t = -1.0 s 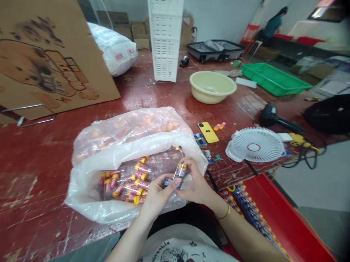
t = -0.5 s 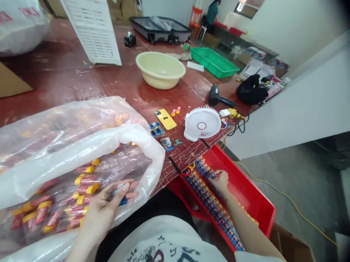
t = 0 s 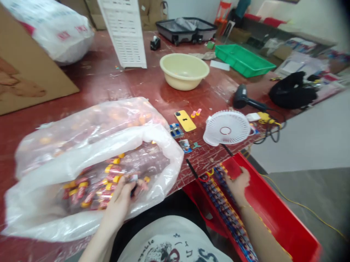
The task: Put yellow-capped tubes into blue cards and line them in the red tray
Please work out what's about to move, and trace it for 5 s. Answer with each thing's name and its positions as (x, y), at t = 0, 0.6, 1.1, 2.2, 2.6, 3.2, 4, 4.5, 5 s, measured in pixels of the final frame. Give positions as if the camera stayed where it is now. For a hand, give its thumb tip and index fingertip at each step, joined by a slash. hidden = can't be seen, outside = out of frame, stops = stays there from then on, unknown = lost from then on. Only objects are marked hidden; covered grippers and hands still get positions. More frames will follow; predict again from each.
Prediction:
blue printed card: (134, 185) (108, 192) (126, 189) (141, 186) (146, 184) (148, 184) (158, 175) (230, 179) hidden
yellow-capped tube: hidden (143, 184) (142, 160) (143, 177) (147, 176) (150, 176) (162, 170) (233, 178) hidden
left hand: (136, 177)/(143, 182) (111, 184)/(120, 181) (132, 187)/(130, 187) (139, 181)/(147, 178) (144, 181)/(151, 176) (149, 180)/(154, 174) (153, 180)/(156, 175) (147, 175)/(149, 170) (142, 174)/(144, 170)
right hand: (222, 172)/(235, 168) (145, 186)/(138, 186) (144, 163)/(153, 153) (137, 199)/(142, 166) (140, 196)/(149, 168) (142, 196)/(151, 167) (166, 168)/(171, 163) (231, 172)/(231, 173) (228, 171)/(230, 170)

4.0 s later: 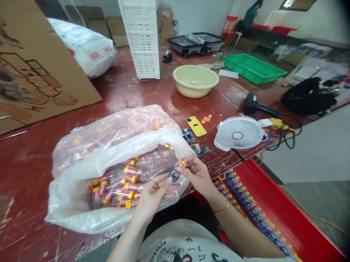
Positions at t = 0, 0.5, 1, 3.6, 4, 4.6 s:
blue printed card: (175, 174) (243, 186) hidden hidden hidden hidden
yellow-capped tube: (178, 170) (246, 185) hidden hidden hidden hidden
stack of blue cards: (196, 150) (196, 150) (196, 150) hidden hidden (158, 192)
left hand: (171, 179)/(172, 175) (165, 174)/(164, 170) (160, 173)/(160, 170) outside outside/(54, 247) (94, 207)/(106, 213)
right hand: (183, 168)/(186, 164) (243, 178)/(243, 179) (241, 176)/(243, 176) unknown

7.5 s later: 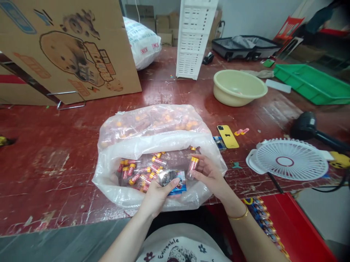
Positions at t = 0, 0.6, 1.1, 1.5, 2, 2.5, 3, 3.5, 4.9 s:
stack of blue cards: (173, 181) (173, 182) (174, 184) (173, 186) (173, 185) (175, 185) (174, 185) (177, 184) (178, 172)
yellow-capped tube: (192, 167) (197, 162) (194, 161) (189, 170) (188, 169) (190, 170) (190, 171) (194, 171) (186, 179)
left hand: (180, 179)/(180, 176) (181, 180)/(183, 179) (188, 188)/(181, 185) (187, 188)/(182, 188) (188, 187)/(185, 187) (188, 187)/(184, 188) (188, 182)/(186, 181) (188, 177)/(187, 181) (190, 166)/(192, 171)
right hand: (191, 172)/(192, 157) (197, 167)/(203, 155) (196, 168)/(198, 159) (190, 171)/(194, 163) (190, 169)/(194, 162) (192, 174)/(195, 166) (191, 173)/(196, 165) (198, 171)/(202, 168) (179, 198)/(189, 170)

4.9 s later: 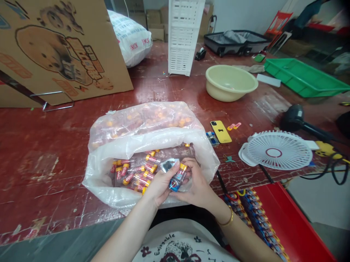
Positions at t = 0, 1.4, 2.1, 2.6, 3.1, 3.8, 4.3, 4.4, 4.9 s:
stack of blue cards: (170, 170) (173, 172) (185, 180) (194, 180) (175, 176) (164, 177) (142, 184) (142, 182) (141, 178)
yellow-capped tube: (179, 176) (186, 174) (274, 208) (259, 206) hidden hidden hidden hidden hidden
left hand: (182, 163)/(184, 168) (188, 172)/(187, 169) (198, 180)/(192, 175) (206, 182)/(199, 177) (188, 176)/(185, 176) (170, 173)/(172, 171) (147, 178)/(150, 179) (147, 177)/(151, 177) (147, 172)/(151, 170)
right hand: (173, 195)/(182, 167) (179, 190)/(187, 165) (259, 206)/(280, 204) (249, 206)/(264, 204) (204, 165)/(201, 162) (173, 150)/(170, 146) unknown

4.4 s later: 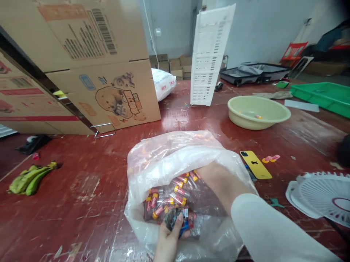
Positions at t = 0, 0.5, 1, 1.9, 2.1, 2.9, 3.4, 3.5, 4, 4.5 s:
stack of blue cards: (178, 219) (177, 215) (205, 223) (213, 218) (210, 218) (210, 217) (215, 222) (217, 219) (219, 213) (220, 213)
yellow-capped tube: hidden hidden (225, 207) (242, 199) (243, 201) (236, 203) (229, 212) (227, 222) (236, 221) (237, 221)
left hand: (184, 215)/(185, 214) (184, 209)/(185, 206) (217, 225)/(212, 220) (225, 219)/(222, 225) (227, 223)/(219, 223) (224, 224)/(216, 214) (228, 217)/(225, 214) (230, 214)/(228, 212) (236, 220)/(232, 215) (237, 221)/(233, 216)

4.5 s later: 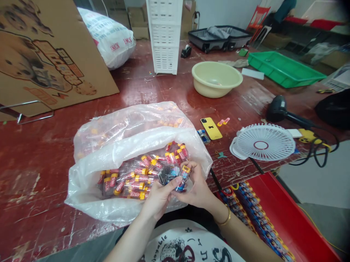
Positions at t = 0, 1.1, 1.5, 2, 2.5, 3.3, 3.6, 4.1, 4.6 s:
stack of blue cards: (169, 175) (187, 179) (174, 194) (157, 193) (160, 190) (163, 192) (166, 188) (169, 183) (166, 184)
yellow-capped tube: (183, 178) (259, 204) hidden hidden hidden hidden hidden hidden hidden
yellow-capped tube: hidden hidden hidden (172, 175) (180, 169) (178, 173) (174, 185) (183, 183) (236, 181)
left hand: (181, 177)/(181, 174) (197, 179)/(192, 175) (184, 191)/(182, 190) (167, 190)/(166, 189) (173, 191)/(168, 193) (176, 190)/(173, 191) (176, 181)/(177, 178) (180, 184)/(180, 178) (178, 182)/(177, 177)
right hand: (174, 193)/(186, 170) (250, 206)/(264, 204) (236, 192)/(239, 189) (176, 177)/(170, 171) (183, 171)/(184, 167) (179, 171)/(183, 168) (174, 195)/(177, 177) (176, 197)/(184, 173) (227, 188)/(246, 178)

